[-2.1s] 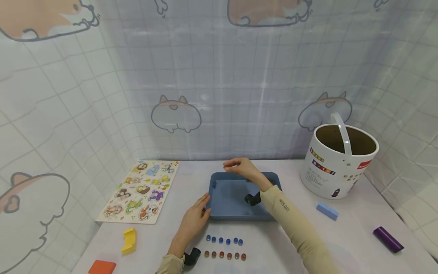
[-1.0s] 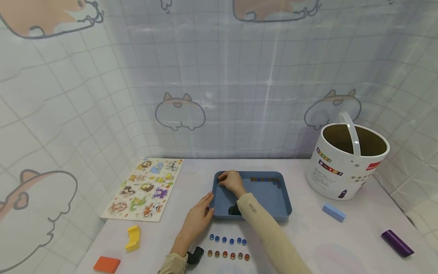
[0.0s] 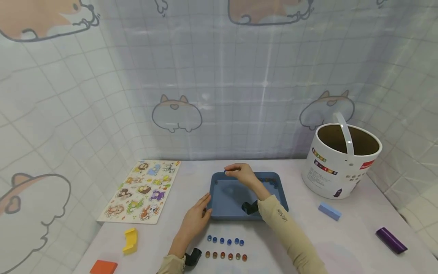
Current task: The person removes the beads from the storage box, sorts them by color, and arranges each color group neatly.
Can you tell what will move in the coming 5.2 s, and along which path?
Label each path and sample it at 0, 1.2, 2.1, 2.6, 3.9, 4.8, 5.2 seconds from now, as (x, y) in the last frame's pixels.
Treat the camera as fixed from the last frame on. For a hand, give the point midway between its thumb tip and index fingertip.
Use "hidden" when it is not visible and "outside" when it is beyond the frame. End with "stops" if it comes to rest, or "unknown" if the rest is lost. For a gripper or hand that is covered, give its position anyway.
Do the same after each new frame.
blue glass bead: (225, 172) (246, 230) (249, 243) stops
greenish-brown glass bead: hidden (217, 181) (217, 181) (217, 181) hidden hidden (225, 171)
right hand: (219, 173) (242, 233) (244, 237) (242, 189) (212, 178) (210, 180) (219, 171)

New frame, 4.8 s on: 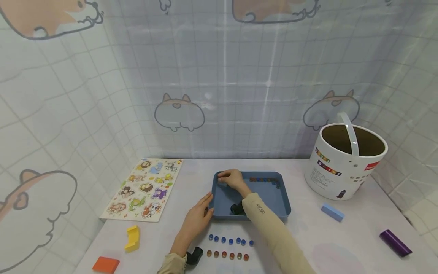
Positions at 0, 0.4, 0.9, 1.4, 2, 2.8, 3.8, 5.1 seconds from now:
greenish-brown glass bead: hidden (228, 170) (240, 177) (252, 200) (255, 241) (254, 256) stops
right hand: (212, 179) (222, 171) (234, 177) (247, 201) (249, 243) (249, 255) (247, 167) (244, 183)

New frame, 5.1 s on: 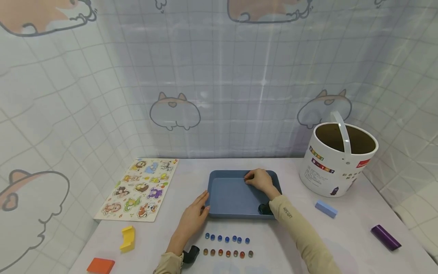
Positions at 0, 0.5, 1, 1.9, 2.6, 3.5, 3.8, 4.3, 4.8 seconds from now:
red-orange glass bead: (246, 180) (244, 174) (253, 177) (255, 234) (259, 257) stops
right hand: (240, 181) (239, 175) (247, 177) (250, 236) (253, 261) (253, 164) (248, 168) (244, 178) (247, 181)

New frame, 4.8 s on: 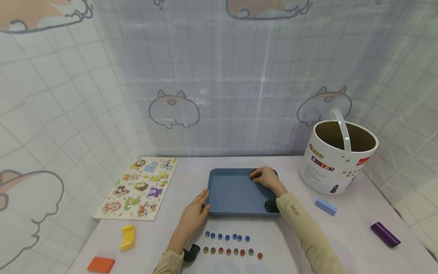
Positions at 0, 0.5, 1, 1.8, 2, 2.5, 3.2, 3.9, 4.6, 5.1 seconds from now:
amber-green glass bead: (250, 178) (249, 178) (256, 167) (265, 217) (265, 241) (268, 256) stops
right hand: (246, 179) (243, 180) (249, 167) (259, 221) (261, 245) (262, 261) (261, 198) (253, 187) (229, 174) (218, 178)

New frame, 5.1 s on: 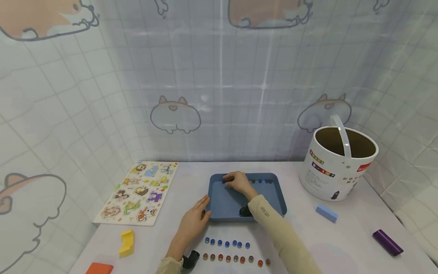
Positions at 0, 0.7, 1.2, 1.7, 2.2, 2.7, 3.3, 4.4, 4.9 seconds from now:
blue glass bead: hidden (214, 184) (224, 174) (246, 186) (258, 227) (256, 245) stops
right hand: (218, 182) (207, 185) (218, 174) (240, 187) (253, 227) (253, 246) (252, 241) (217, 175) (213, 180)

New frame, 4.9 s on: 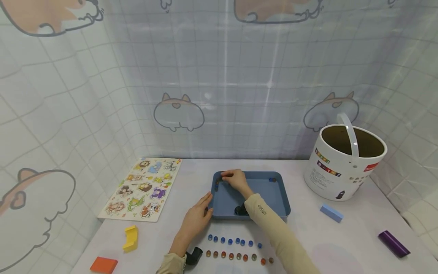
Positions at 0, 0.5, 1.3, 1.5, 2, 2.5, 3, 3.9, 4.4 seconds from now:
blue glass bead: hidden hidden (217, 189) (217, 187) (224, 175) (253, 198) (266, 234) (267, 248) (267, 248)
right hand: (216, 177) (217, 182) (210, 189) (210, 188) (218, 175) (248, 199) (261, 237) (265, 234) (243, 183)

